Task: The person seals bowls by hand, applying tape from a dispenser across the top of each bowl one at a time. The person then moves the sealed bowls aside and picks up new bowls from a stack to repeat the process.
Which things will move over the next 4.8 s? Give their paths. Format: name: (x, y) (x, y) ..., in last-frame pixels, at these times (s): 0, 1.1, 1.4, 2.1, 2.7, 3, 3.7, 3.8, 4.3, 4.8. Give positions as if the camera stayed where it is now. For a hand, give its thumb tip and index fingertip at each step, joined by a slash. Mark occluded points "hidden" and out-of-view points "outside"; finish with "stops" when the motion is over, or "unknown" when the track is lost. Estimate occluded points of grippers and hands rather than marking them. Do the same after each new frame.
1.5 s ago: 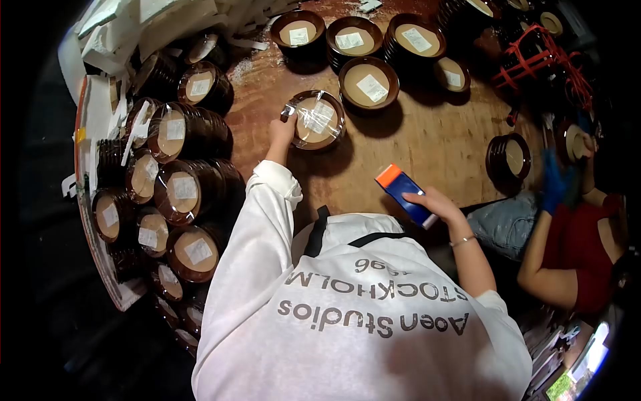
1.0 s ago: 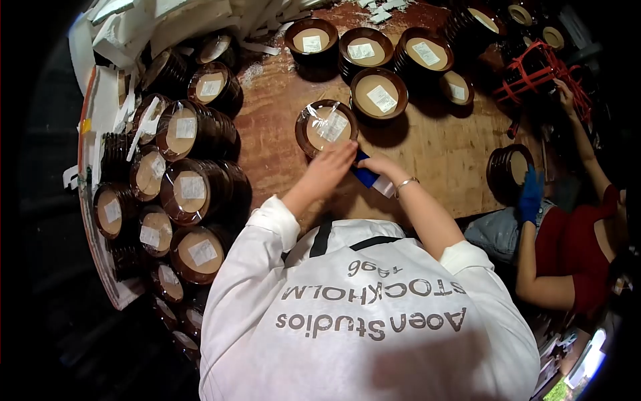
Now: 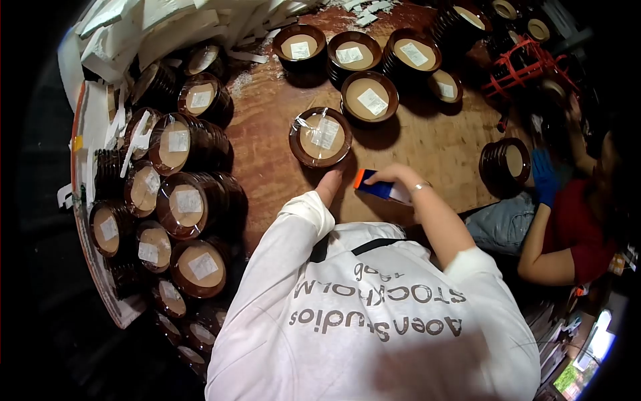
stack of brown bowls: (320, 138) (318, 137) (268, 99) (171, 89) stops
blue and orange tape dispenser: (382, 187) (380, 169) (380, 169) (380, 169) (380, 169) (380, 169) (380, 169) (380, 169) (382, 166) (392, 161)
stack of brown bowls: (370, 98) (370, 98) (370, 98) (370, 98) (370, 98) (370, 101) (296, 168) (294, 176) (294, 172) (320, 155)
left hand: (347, 169)/(349, 158) (309, 152)/(296, 149) (262, 131)/(243, 134) (295, 168)/(279, 159) (307, 146)/(295, 143) (361, 108)/(345, 100) (287, 182)/(294, 177) (289, 190)/(294, 184) (261, 168)/(279, 163) (290, 161)/(308, 154)
right hand: (368, 187)/(375, 192) (338, 132)/(337, 133) (287, 89)/(280, 99) (175, 77)/(201, 75) (348, 112)/(344, 122) (390, 90)/(403, 94) (305, 143)/(309, 139) (300, 151)/(307, 145) (376, 178)/(393, 168) (382, 172)/(396, 166)

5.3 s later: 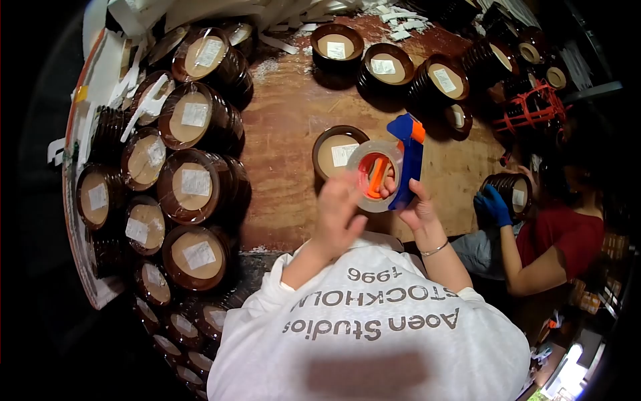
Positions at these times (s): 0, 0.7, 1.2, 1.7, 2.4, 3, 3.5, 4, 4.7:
blue and orange tape dispenser: (391, 168) (386, 215) (382, 225) (383, 242) (396, 277) (397, 279) (379, 247) (375, 238) (367, 237)
left hand: (364, 214)/(363, 184) (367, 227)/(367, 174) (359, 237)/(367, 210) (357, 249)/(365, 221) (362, 286)/(373, 277) (374, 283)/(379, 272) (368, 239)/(359, 221) (363, 202)/(349, 199) (357, 192)/(359, 189)
right hand: (412, 182)/(392, 172) (378, 252)/(366, 212) (388, 243)/(367, 223) (386, 252)/(368, 239) (388, 293)/(369, 270) unknown

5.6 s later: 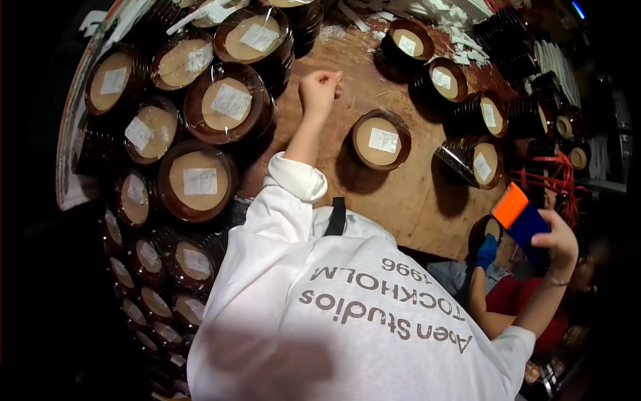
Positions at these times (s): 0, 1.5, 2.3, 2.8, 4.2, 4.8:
blue and orange tape dispenser: (523, 226) (496, 135) (490, 163) (456, 190) (404, 207) (394, 196)
stack of brown bowls: (380, 140) (380, 140) (381, 141) (384, 141) (378, 136) (368, 133)
left hand: (340, 73)/(340, 80) (350, 127)/(346, 128) (350, 125)/(350, 126) (369, 168)/(379, 152) (377, 191)/(392, 180) (372, 178)/(383, 169)
right hand: (534, 243)/(525, 224) (505, 139)/(506, 127) (497, 163)/(500, 155) (459, 188)/(457, 195) (395, 196)/(394, 204) (387, 178)/(395, 170)

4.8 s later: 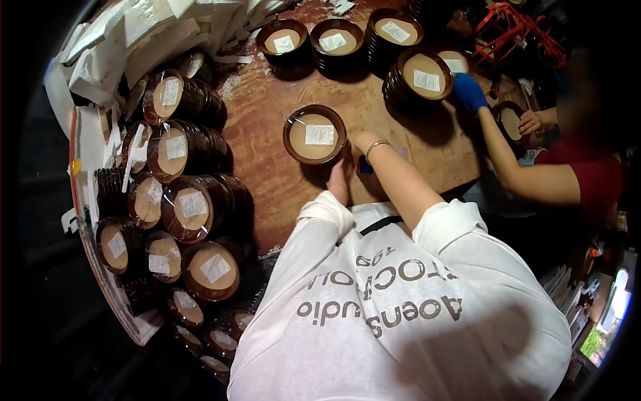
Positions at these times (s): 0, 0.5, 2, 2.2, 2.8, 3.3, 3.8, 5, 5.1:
blue and orange tape dispenser: (373, 168) (405, 166) (354, 131) (350, 148) (332, 187) (337, 187) (332, 187) (257, 65) (256, 68)
left hand: (349, 166)/(351, 152) (342, 169)/(344, 157) (296, 163)/(311, 159) (267, 160)/(268, 158) (299, 170)/(291, 175) (301, 170)/(293, 176) (264, 170)/(250, 184) (257, 150)/(258, 158) (264, 150)/(263, 155)
right hand: (354, 159)/(357, 147) (408, 153)/(399, 162) (365, 141)/(354, 139) (358, 171)/(348, 155) (364, 213)/(344, 187) (366, 213)/(346, 189) (392, 213)/(376, 192) (240, 63)/(278, 43) (238, 68)/(277, 49)

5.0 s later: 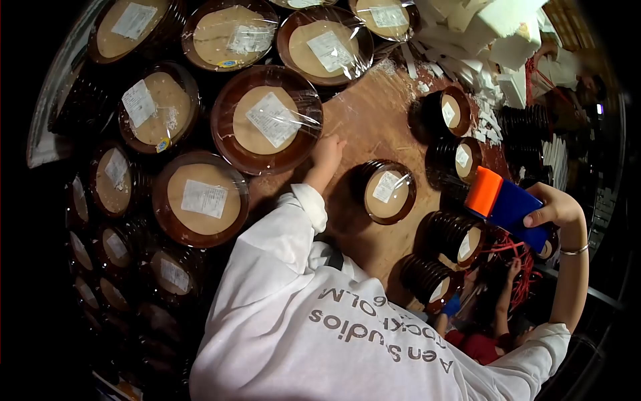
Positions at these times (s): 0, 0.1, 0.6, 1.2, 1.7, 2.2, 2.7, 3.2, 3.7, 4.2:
blue and orange tape dispenser: (509, 208) (505, 203) (496, 225) (471, 245) (434, 250) (432, 229) (402, 229) (393, 207) (389, 210) (410, 210)
stack of brown bowls: (388, 191) (388, 191) (388, 191) (391, 193) (389, 192) (404, 176) (411, 166) (391, 145) (427, 170) (409, 161)
left hand: (345, 142)/(336, 145) (347, 146)/(339, 147) (348, 166)/(347, 167) (376, 176)/(366, 160) (378, 219)/(394, 208) (394, 188)/(400, 174) (412, 157)/(405, 150) (392, 124)/(373, 114) (418, 148)/(441, 159) (407, 141)/(412, 129)
right hand: (528, 226)/(519, 212) (522, 219)/(513, 208) (509, 232)/(507, 220) (479, 251)/(473, 248) (437, 251)/(430, 253) (442, 228)/(428, 229) (417, 227)/(402, 229) (410, 208)/(401, 205) (405, 210)/(396, 208) (424, 215)/(419, 210)

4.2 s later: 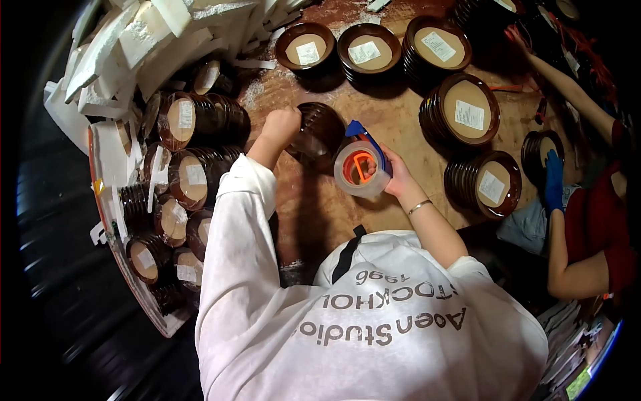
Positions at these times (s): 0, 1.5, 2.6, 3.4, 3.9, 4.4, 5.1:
blue and orange tape dispenser: (363, 160) (359, 180) (389, 210) (397, 175) stops
stack of brown bowls: (314, 133) (328, 141) (330, 140) (329, 135) (336, 133) (337, 137) (238, 64)
left hand: (297, 125)/(292, 112) (325, 132)/(323, 110) (325, 131)/(321, 109) (341, 183)/(342, 171) (300, 165)/(315, 163) (300, 150)/(321, 139) (298, 183)/(312, 174)
right hand: (384, 145)/(371, 149) (357, 180)/(359, 191) (386, 210)/(387, 215) (387, 177)/(391, 175) (376, 184)/(385, 162) (340, 138)/(341, 142) (240, 57)/(245, 63)

